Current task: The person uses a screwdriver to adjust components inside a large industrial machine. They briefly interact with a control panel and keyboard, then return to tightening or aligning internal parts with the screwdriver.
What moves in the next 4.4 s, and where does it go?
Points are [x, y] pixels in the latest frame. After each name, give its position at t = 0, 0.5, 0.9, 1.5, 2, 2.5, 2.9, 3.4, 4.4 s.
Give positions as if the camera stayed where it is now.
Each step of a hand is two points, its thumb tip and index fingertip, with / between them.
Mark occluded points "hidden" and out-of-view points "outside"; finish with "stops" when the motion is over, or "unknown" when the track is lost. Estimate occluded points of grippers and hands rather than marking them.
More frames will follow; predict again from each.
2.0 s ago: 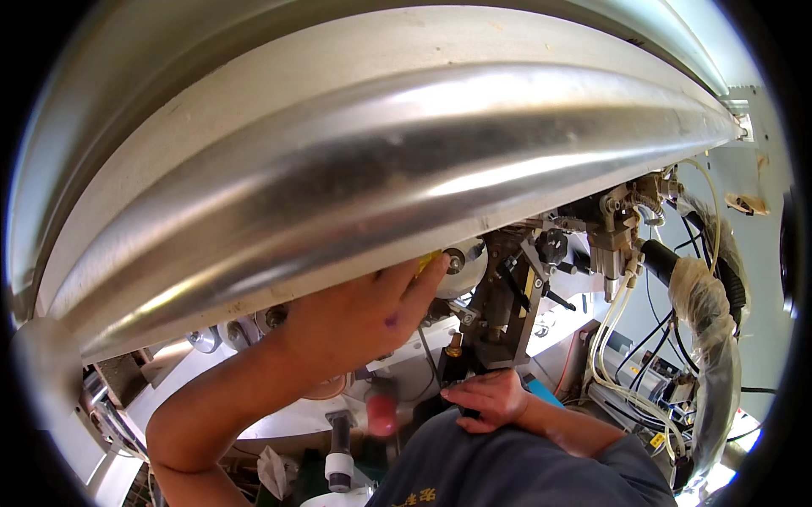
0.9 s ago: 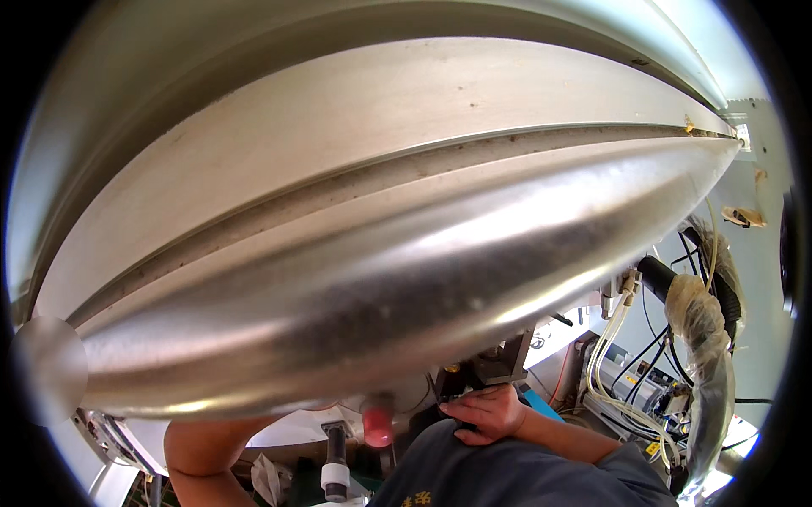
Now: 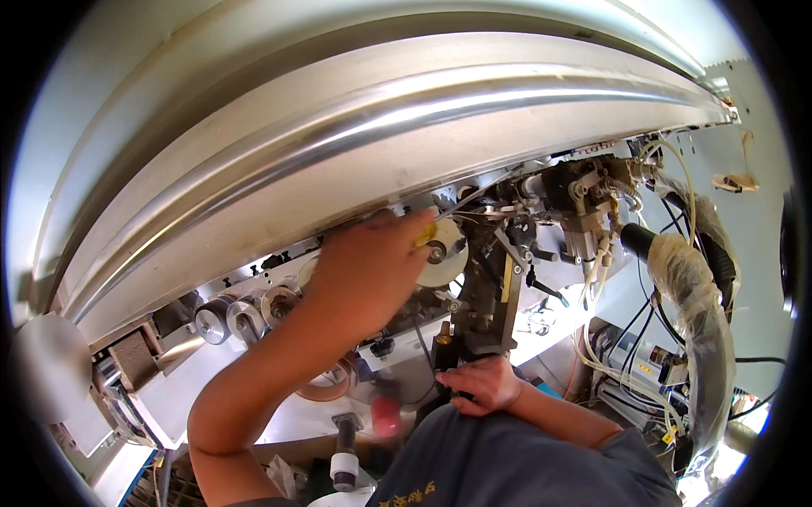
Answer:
long yellow-handled screwdriver: [447, 214] [313, 430] outside outside outside outside outside outside [494, 333]
left hand: [419, 255]/[420, 221] [235, 479]/[220, 459] outside outside outside outside outside outside [479, 366]/[467, 354]
right hand: [455, 398]/[442, 376] [462, 397]/[445, 366] outside [579, 496]/[584, 490] [595, 473]/[598, 471] [593, 374]/[598, 369] [566, 470]/[570, 469] [589, 342]/[585, 334] [560, 267]/[560, 271]

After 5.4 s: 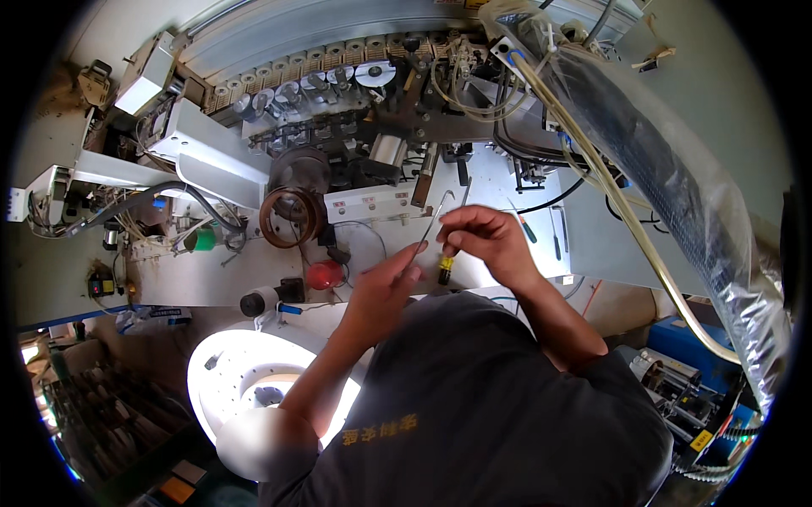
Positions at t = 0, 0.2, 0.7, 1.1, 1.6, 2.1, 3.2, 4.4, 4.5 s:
thin black-handled hooked tool: [422, 241] [425, 245] [438, 250] [432, 293] [437, 327] [435, 298] [437, 301] [429, 312] [429, 312]
left hand: [415, 274]/[425, 248] [414, 282]/[427, 252] [410, 288]/[427, 253] [393, 323]/[414, 295] [398, 352]/[420, 334] [393, 332]/[416, 303] [402, 335]/[420, 307] [404, 333]/[431, 320] [403, 333]/[431, 320]
right hand: [451, 239]/[442, 225] [454, 234]/[446, 215] [464, 221]/[464, 213] [473, 283]/[468, 275] [478, 316]/[476, 309] [480, 287]/[475, 257] [493, 266]/[482, 268] [479, 262]/[479, 251] [480, 259]/[479, 251]

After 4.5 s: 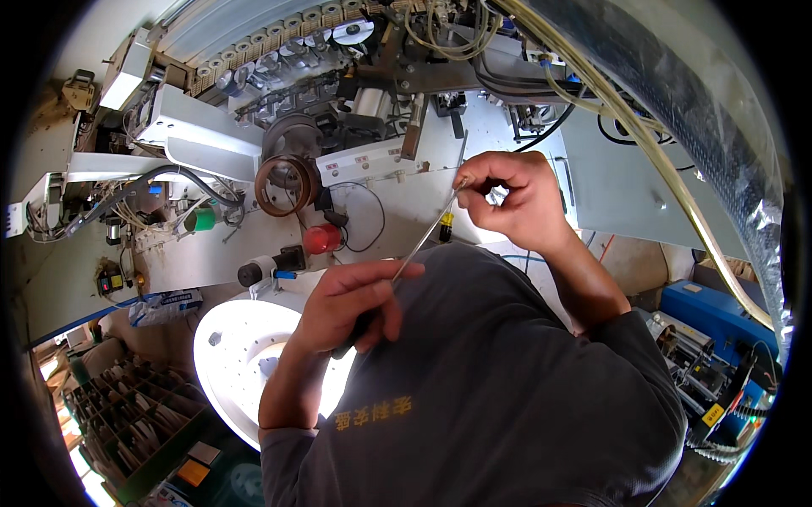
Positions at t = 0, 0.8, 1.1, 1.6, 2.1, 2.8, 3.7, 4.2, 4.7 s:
thin black-handled hooked tool: [410, 259] [386, 234] [284, 106] hidden hidden hidden hidden hidden hidden
left hand: [383, 282]/[415, 268] [349, 272]/[377, 249] [264, 140]/[265, 116] [378, 15]/[382, 14] [400, 20]/[411, 20] [389, 24]/[396, 24] [389, 23]/[399, 16] [387, 25]/[399, 24] [373, 20]/[375, 19]
right hand: [463, 198]/[461, 188] [450, 138]/[437, 157] [384, 112]/[370, 86] [368, 119]/[354, 98] [369, 118]/[352, 103] [368, 116]/[353, 103] [367, 121]/[351, 102] [367, 120]/[352, 102] [360, 92]/[346, 65]

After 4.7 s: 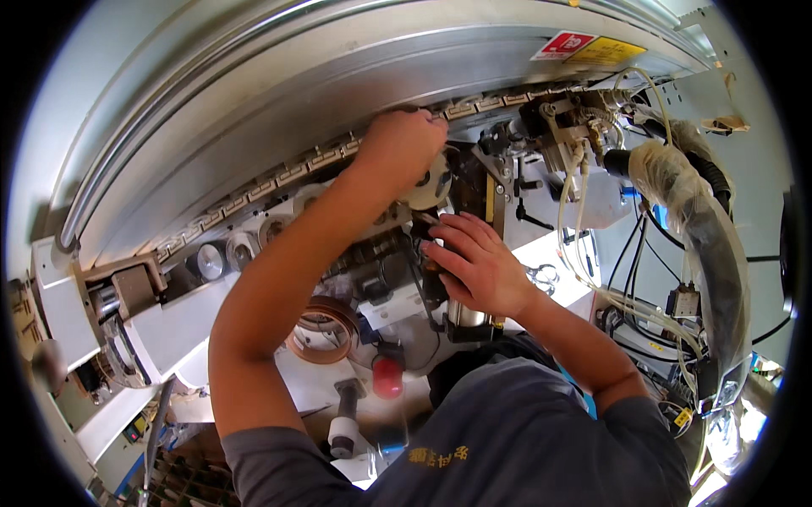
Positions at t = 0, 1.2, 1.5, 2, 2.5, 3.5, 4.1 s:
left hand: [433, 139]/[431, 134] [461, 140]/[464, 127] [474, 136]/[475, 131] [463, 146]/[465, 139] [467, 138]/[468, 136] [473, 141]/[466, 141] [460, 138]/[466, 137]
right hand: [450, 282]/[429, 251] [451, 305]/[430, 260] [449, 307]/[427, 260] [448, 303]/[433, 262] [447, 302]/[431, 260] [443, 294]/[425, 251] [447, 286]/[433, 244]

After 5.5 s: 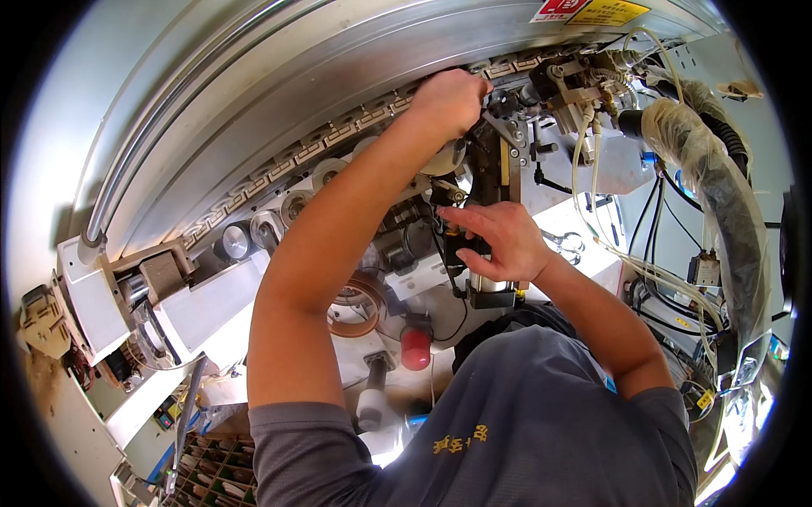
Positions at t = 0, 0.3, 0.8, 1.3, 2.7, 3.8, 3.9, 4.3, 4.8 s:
left hand: [476, 102]/[485, 100] [474, 103]/[477, 103] [471, 103]/[472, 103] [462, 103]/[464, 103] [465, 105]/[468, 100] [465, 93]/[476, 88] [463, 95]/[474, 91] [455, 94]/[456, 92] [378, 151]/[372, 133]

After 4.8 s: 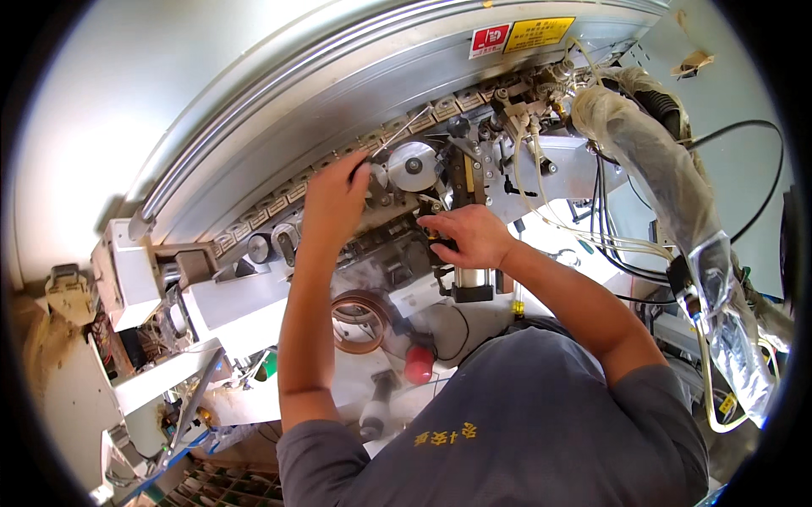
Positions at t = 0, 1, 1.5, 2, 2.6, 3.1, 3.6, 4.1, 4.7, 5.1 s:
thin black-handled hooked tool: [383, 144] [481, 377] [394, 414] [427, 397] [473, 347] [513, 391] [516, 399] [525, 392] [492, 387] [384, 450]
left hand: [366, 170]/[363, 158] [464, 401]/[459, 387] [400, 426]/[404, 409] [443, 421]/[450, 405] [469, 402]/[473, 387] [492, 417]/[502, 399] [495, 416]/[489, 406] [509, 421]/[510, 404] [489, 409]/[491, 395] [392, 460]/[394, 447]
right hand: [439, 248]/[423, 220] [524, 316]/[526, 329] [514, 316]/[522, 323] [551, 271]/[544, 266] [529, 196]/[524, 190] [546, 364]/[533, 349] [564, 362]/[550, 351] [564, 337]/[555, 340] [508, 316]/[516, 334] [522, 299]/[519, 304]

